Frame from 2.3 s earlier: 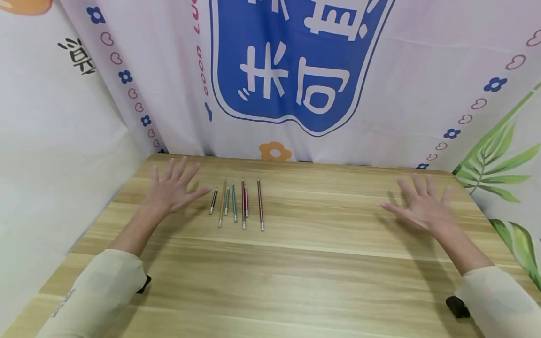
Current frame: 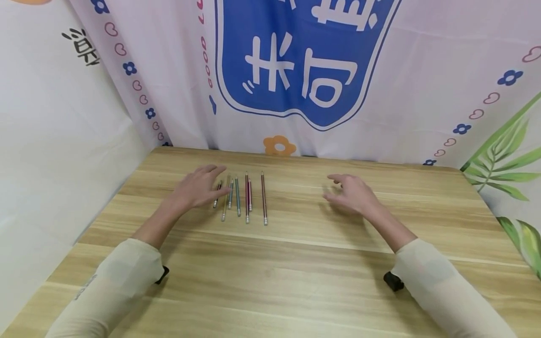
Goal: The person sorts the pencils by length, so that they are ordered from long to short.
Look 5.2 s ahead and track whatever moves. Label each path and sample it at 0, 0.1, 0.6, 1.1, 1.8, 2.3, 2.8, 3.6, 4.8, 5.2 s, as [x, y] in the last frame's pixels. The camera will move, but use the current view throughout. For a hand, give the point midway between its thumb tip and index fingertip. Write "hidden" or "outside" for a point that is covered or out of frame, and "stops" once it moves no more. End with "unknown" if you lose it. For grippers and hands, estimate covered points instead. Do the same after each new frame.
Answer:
long red pencil: [264, 198] [264, 198] [264, 198] [264, 198] [264, 198] [264, 198] [266, 198] [267, 197] [290, 192] [302, 192]
left hand: [220, 177] [221, 177] [226, 179] [230, 182] [233, 185] [236, 188] [238, 188] [241, 189] stops
right hand: [319, 184] [315, 185] [301, 186] [285, 188] [264, 189] [256, 192] [255, 194] [258, 197] [279, 185] [292, 185]

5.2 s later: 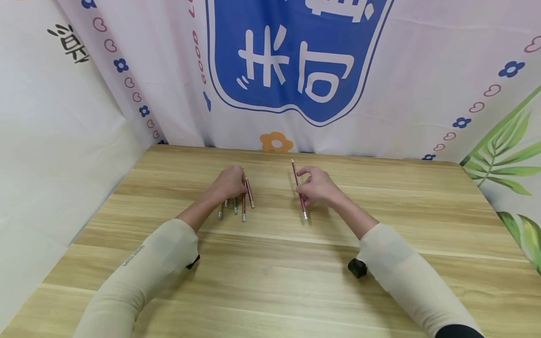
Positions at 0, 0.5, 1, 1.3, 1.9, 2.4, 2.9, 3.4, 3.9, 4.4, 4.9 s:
long red pencil: [299, 190] [313, 190] [317, 191] [318, 192] [321, 191] [334, 193] [355, 196] [366, 200] [378, 203] [385, 205] [386, 206]
long red pencil: [244, 196] [245, 195] [244, 195] [243, 195] [242, 194] [242, 193] [242, 193] [246, 192] [255, 193] [259, 193] [267, 194]
left hand: [237, 191] [237, 188] [236, 187] [235, 184] [235, 182] [236, 181] [238, 178] [244, 176] [252, 175] [257, 176] [265, 176]
right hand: [289, 183] [302, 183] [307, 184] [309, 184] [312, 184] [324, 186] [344, 188] [356, 192] [367, 196] [372, 198] [373, 199]

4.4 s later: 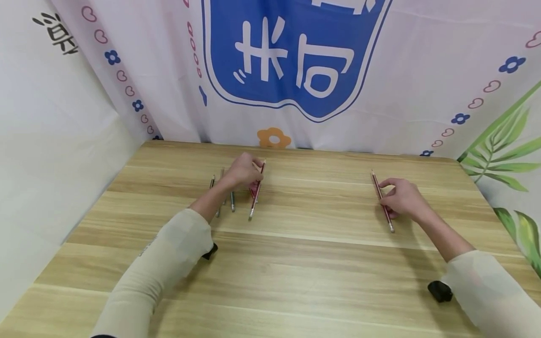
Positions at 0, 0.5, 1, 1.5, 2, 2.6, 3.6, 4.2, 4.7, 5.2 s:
long red pencil: [257, 191] [265, 191] [275, 192] [285, 194] [299, 196] [316, 201] [333, 202] [343, 202] [352, 203] [357, 204]
left hand: [255, 173] [263, 173] [274, 174] [284, 177] [298, 180] [315, 185] [329, 185] [338, 186] [345, 186] [350, 187]

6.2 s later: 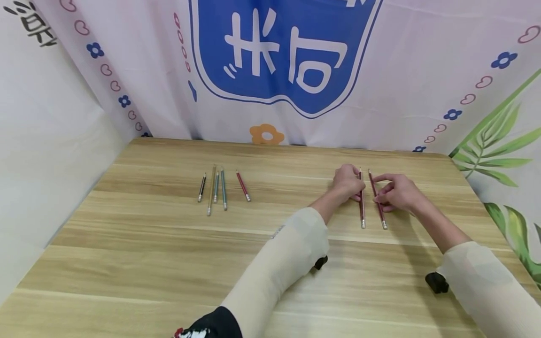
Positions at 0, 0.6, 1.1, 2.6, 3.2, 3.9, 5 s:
left hand: [352, 182] [353, 185] [355, 182] [355, 185] [347, 186] [336, 182] [302, 174]
right hand: [366, 190] [365, 191] [365, 191] [365, 191] [365, 191] [366, 187] [356, 182]

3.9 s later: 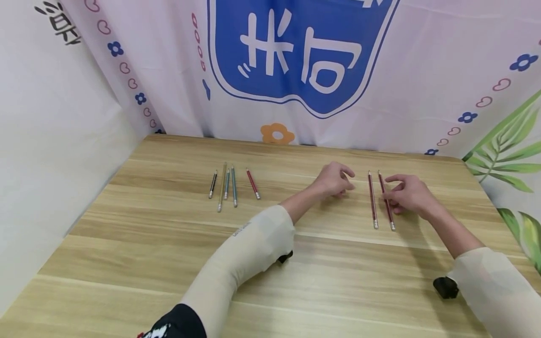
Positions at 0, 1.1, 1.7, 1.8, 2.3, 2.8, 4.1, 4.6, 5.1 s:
left hand: [346, 182] [312, 174] [289, 170] [284, 170] [266, 170] [254, 169] [216, 165] [210, 167] [208, 171]
right hand: [376, 188] [366, 183] [354, 182] [352, 182] [336, 183] [318, 180] [272, 180] [251, 182] [227, 186]

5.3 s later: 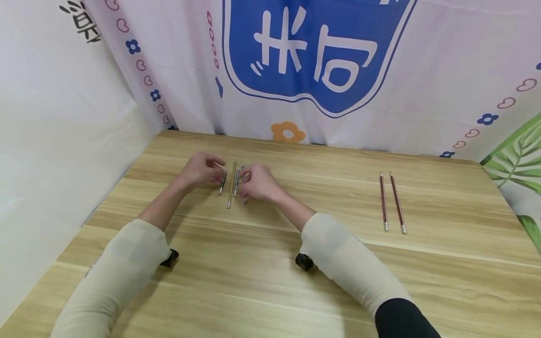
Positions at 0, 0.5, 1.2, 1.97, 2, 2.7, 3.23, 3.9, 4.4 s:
yellow pencil: [232, 184] [232, 184] [229, 185] [225, 185] [226, 185] [235, 174] [248, 174] [263, 172] [269, 173]
left hand: [218, 169] [218, 169] [215, 167] [210, 166] [210, 166] [214, 166] [230, 164] [244, 162] [250, 163]
right hand: [230, 185] [223, 182] [223, 184] [215, 183] [215, 183] [228, 173] [239, 170] [251, 172] [258, 172]

